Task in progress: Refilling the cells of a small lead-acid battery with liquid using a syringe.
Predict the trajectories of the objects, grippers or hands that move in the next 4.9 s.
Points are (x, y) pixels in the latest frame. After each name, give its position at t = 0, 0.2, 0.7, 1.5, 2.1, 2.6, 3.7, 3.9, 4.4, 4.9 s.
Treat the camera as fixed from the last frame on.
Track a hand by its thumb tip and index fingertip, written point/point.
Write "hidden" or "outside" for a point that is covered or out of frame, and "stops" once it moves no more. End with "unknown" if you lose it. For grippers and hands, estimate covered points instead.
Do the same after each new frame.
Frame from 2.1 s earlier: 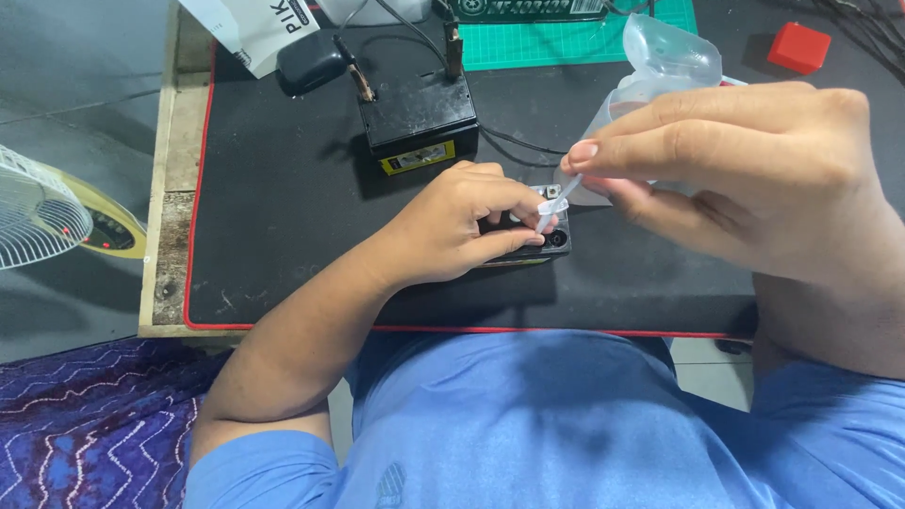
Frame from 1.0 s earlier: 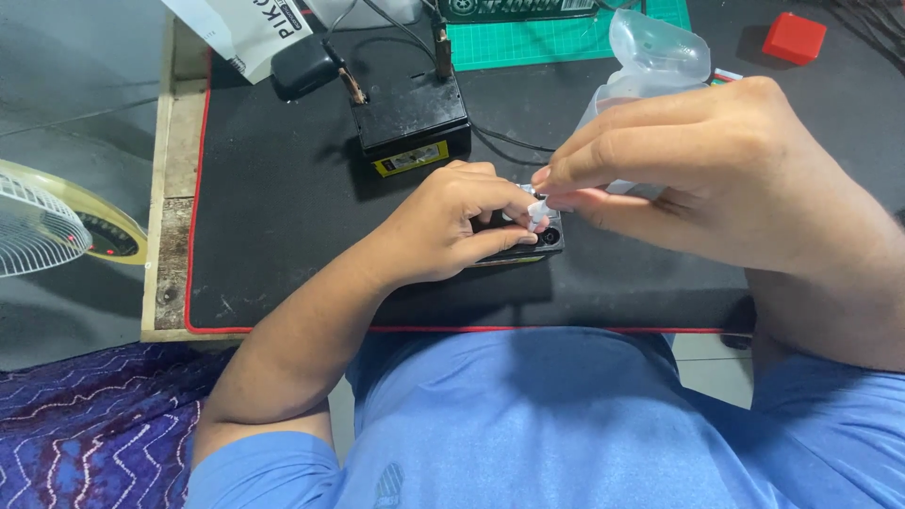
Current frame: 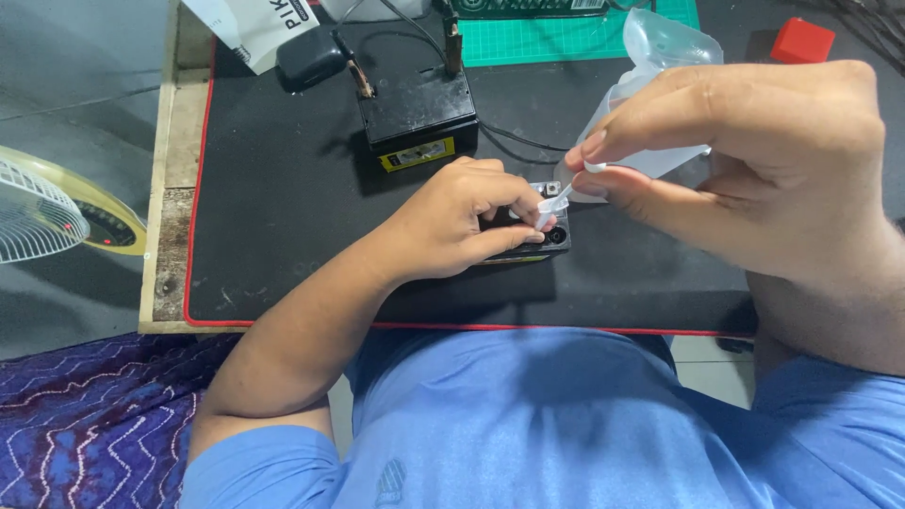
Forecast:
thin clear syringe with white plunger and green needle hub: (554, 204) (553, 204) (549, 205) (551, 205) (552, 204) (553, 205) (554, 202) (555, 203) (630, 129) (737, 36)
left hand: (540, 236)/(535, 234) (539, 235)/(535, 235) (540, 234)/(543, 233) (542, 233)/(543, 232) (542, 234)/(544, 230) (542, 236)/(542, 233) (540, 237)/(535, 231) (540, 236)/(537, 230) (511, 179)/(529, 153) (518, 179)/(528, 165)
right hand: (573, 177)/(594, 156) (569, 182)/(591, 164) (564, 180)/(573, 159) (563, 179)/(575, 155) (565, 172)/(585, 128) (566, 177)/(589, 138) (559, 220)/(536, 131) (564, 215)/(542, 133) (636, 134)/(632, 107) (776, 19)/(795, 21)

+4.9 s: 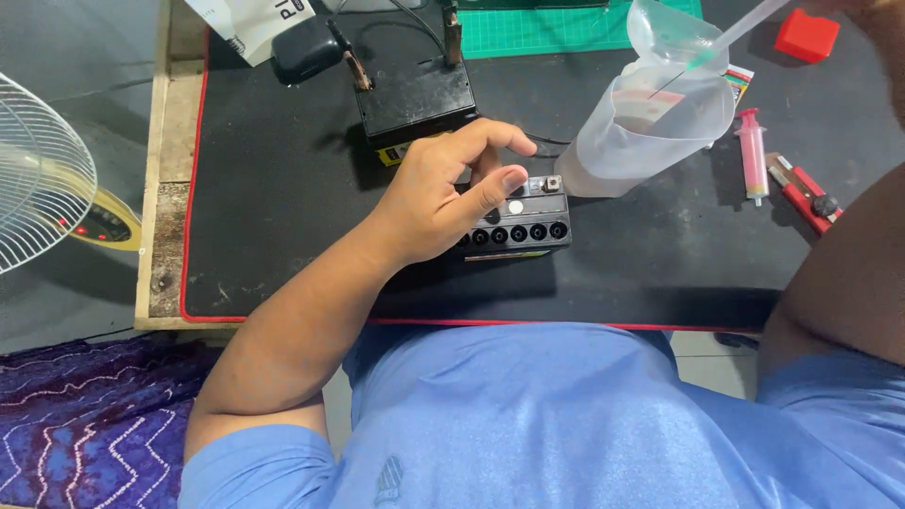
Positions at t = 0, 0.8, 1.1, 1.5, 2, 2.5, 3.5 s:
thin clear syringe with white plunger and green needle hub: (740, 28) (713, 40) (801, 44) (579, 196) (567, 201) (548, 206) (550, 210)
left hand: (519, 174)/(529, 159) (523, 179)/(528, 173) (518, 175)/(529, 174) (520, 177)/(529, 191) (520, 180)/(529, 193) (519, 184)/(526, 196) (539, 234)/(542, 224)
right hand: (780, 11)/(798, 13) (785, 27)/(774, 45) (784, 132)/(766, 127) (599, 195)/(598, 175) (584, 194)/(583, 179) (557, 210)/(542, 199) (563, 202)/(564, 197)

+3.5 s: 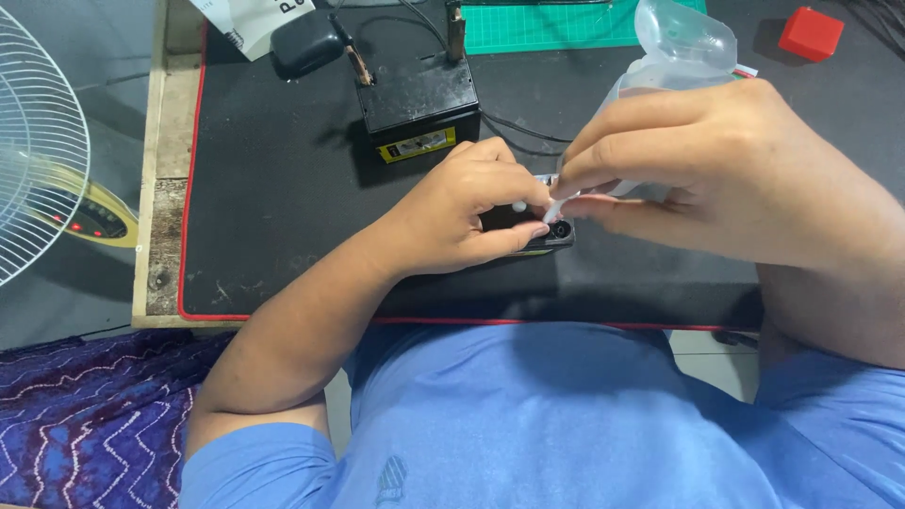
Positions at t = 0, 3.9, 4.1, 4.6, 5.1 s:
thin clear syringe with white plunger and green needle hub: (553, 208) (563, 191) (564, 191) (561, 193) (557, 194)
left hand: (542, 232)/(545, 222) (551, 228)/(541, 192) stops
right hand: (567, 200)/(569, 195) (842, 397)/(849, 418) (723, 416)/(737, 398) (599, 221)/(551, 76) (568, 209)/(531, 108)

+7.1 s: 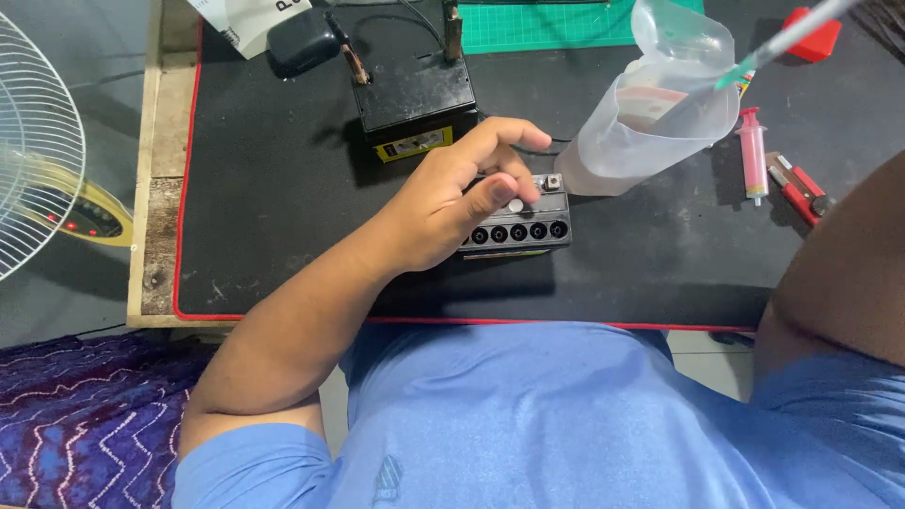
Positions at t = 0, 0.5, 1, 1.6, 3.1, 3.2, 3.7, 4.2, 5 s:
thin clear syringe with white plunger and green needle hub: hidden (577, 203) (563, 207) (553, 215) (554, 216) (555, 215) (561, 211) stops
left hand: (509, 180)/(546, 146) (512, 184)/(546, 152) (524, 191)/(545, 183) (523, 190)/(546, 186) (543, 243)/(548, 204) (544, 243)/(546, 210) (546, 242)/(543, 217) (545, 240)/(542, 220) (546, 242)/(537, 222)

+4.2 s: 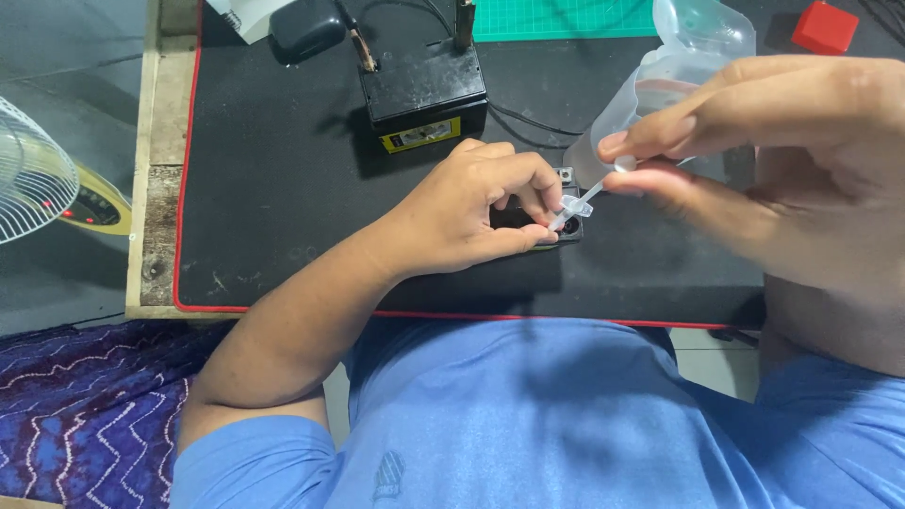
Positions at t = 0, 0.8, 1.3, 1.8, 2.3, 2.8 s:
right hand: (612, 188)/(650, 159) (620, 166)/(628, 165) (619, 171)/(651, 172) (612, 170)/(667, 157) (609, 168)/(671, 134) (603, 171)/(671, 134)

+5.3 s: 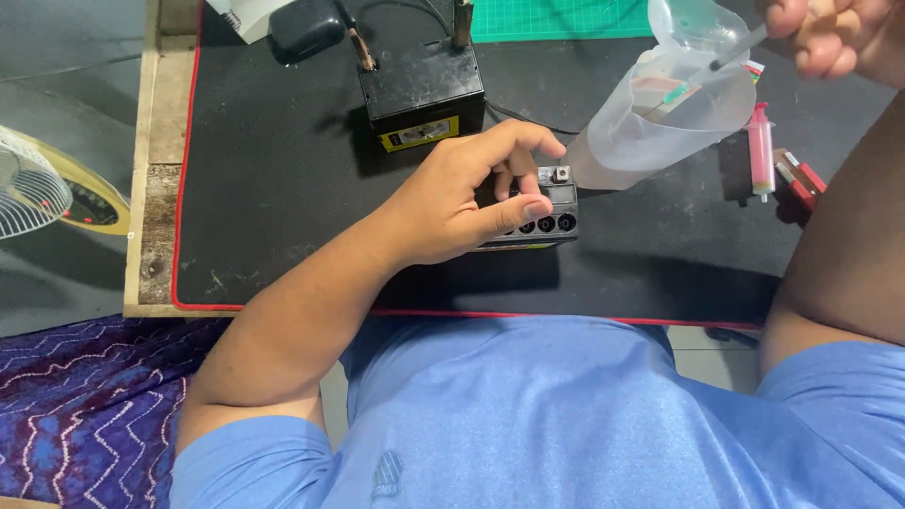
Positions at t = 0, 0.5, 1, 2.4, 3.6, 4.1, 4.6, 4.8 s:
thin clear syringe with white plunger and green needle hub: (718, 64) (720, 68) (806, 68) (575, 204) (571, 204) (572, 204) (581, 199) (583, 198)
left hand: (546, 206)/(558, 162) (546, 206)/(559, 161) (529, 180)/(555, 153) (535, 181)/(558, 154) (559, 234)/(568, 200) (559, 233)/(551, 219) stops
right hand: outside/(798, 15) outside/(805, 10) (861, 81)/(847, 92) (589, 219)/(559, 196) (585, 207)/(586, 193) (584, 192)/(611, 160) (602, 161)/(634, 128) (616, 146)/(686, 130)

